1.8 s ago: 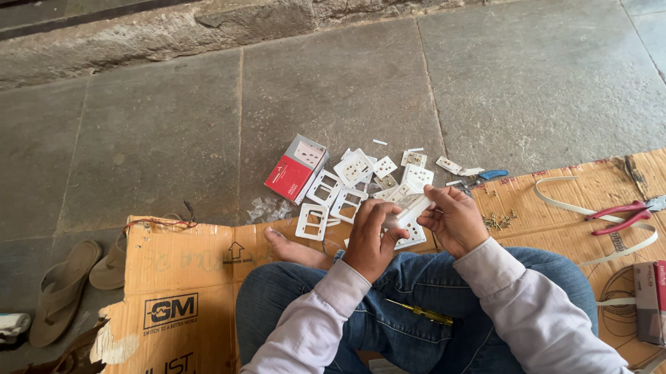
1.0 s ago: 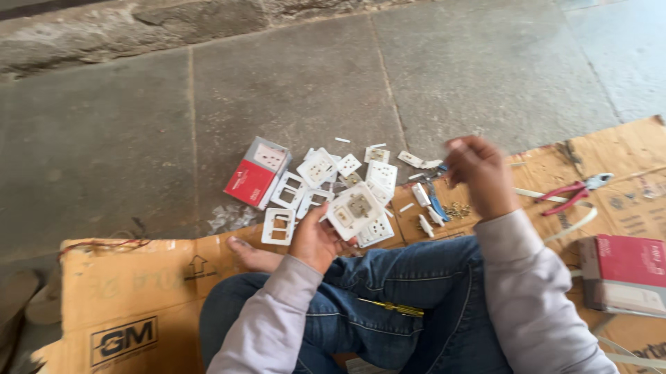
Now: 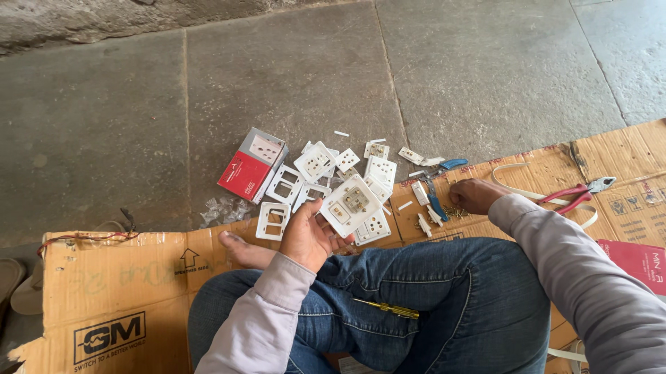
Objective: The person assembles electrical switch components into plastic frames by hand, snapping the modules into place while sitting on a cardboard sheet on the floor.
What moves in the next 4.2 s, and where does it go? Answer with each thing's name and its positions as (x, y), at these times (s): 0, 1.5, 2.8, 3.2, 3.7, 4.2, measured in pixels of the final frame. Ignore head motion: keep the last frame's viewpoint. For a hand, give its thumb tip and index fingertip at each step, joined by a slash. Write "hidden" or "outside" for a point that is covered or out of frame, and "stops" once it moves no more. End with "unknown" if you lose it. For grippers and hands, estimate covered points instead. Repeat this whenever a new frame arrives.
white switch and socket plate assembly: (351, 206) (346, 193) stops
right hand: (456, 199)/(459, 201) (375, 194)/(373, 195) (361, 204)/(357, 196) (361, 220)/(355, 205) stops

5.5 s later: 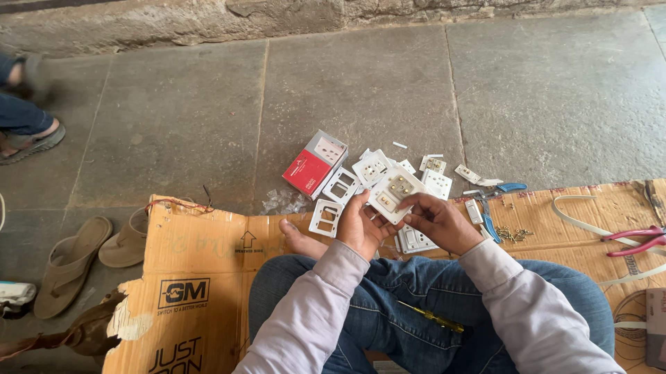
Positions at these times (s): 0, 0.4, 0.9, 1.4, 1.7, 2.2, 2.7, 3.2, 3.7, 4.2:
white switch and socket plate assembly: (398, 194) (398, 196) (404, 207) stops
left hand: (363, 192)/(379, 188) (367, 196)/(380, 190) (382, 202)/(386, 200) (388, 206)/(390, 204) (391, 208)/(392, 206) (383, 202)/(387, 201) stops
right hand: (407, 221)/(401, 210) (437, 202)/(430, 195) (410, 207)/(415, 198) (404, 207)/(415, 200) (404, 209)/(415, 200) (419, 210)/(395, 205) (422, 210)/(401, 200) (424, 206)/(406, 194) (421, 208)/(399, 196) (424, 203)/(401, 198)

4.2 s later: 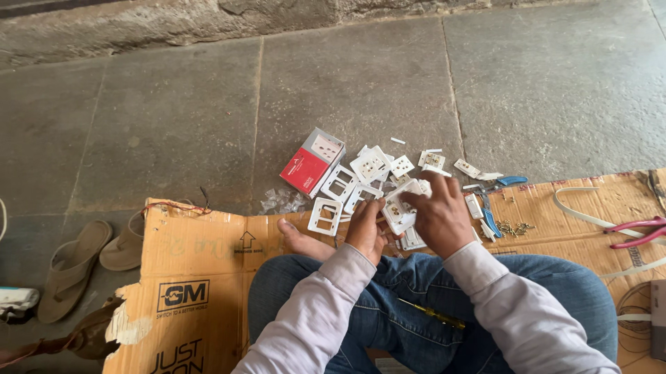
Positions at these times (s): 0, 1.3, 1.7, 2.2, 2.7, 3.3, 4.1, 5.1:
white switch and socket plate assembly: (404, 206) (403, 206) (400, 209) (401, 209) (403, 207) (430, 193) (424, 221) (424, 221)
white plastic switch frame: (361, 197) (361, 197) (361, 197) (361, 197) (361, 197) (361, 197) (361, 197) (367, 179)
left hand: (379, 201)/(386, 199) (379, 202)/(384, 201) (379, 201)/(384, 201) (380, 201)/(385, 202) (376, 202)/(382, 201) (367, 195)/(359, 169) (366, 217)/(364, 211) (355, 191)/(355, 162)
right hand: (424, 200)/(401, 195) (419, 210)/(398, 199) (413, 216)/(393, 200) (415, 214)/(391, 203) (426, 201)/(410, 195) (444, 186)/(444, 173) (525, 158)/(521, 153) (370, 250)/(362, 232)

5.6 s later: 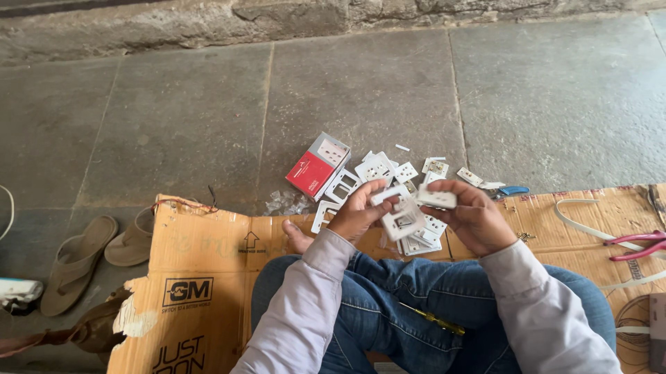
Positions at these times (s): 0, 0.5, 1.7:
white plastic switch frame: (399, 212) (410, 230) (391, 213)
white socket module: (437, 197) (414, 224) (400, 208)
left hand: (388, 202)/(388, 182) (400, 202)/(412, 201) (391, 205)/(392, 197)
right hand: (446, 215)/(435, 188) (416, 207)/(414, 201) (513, 182)/(509, 181)

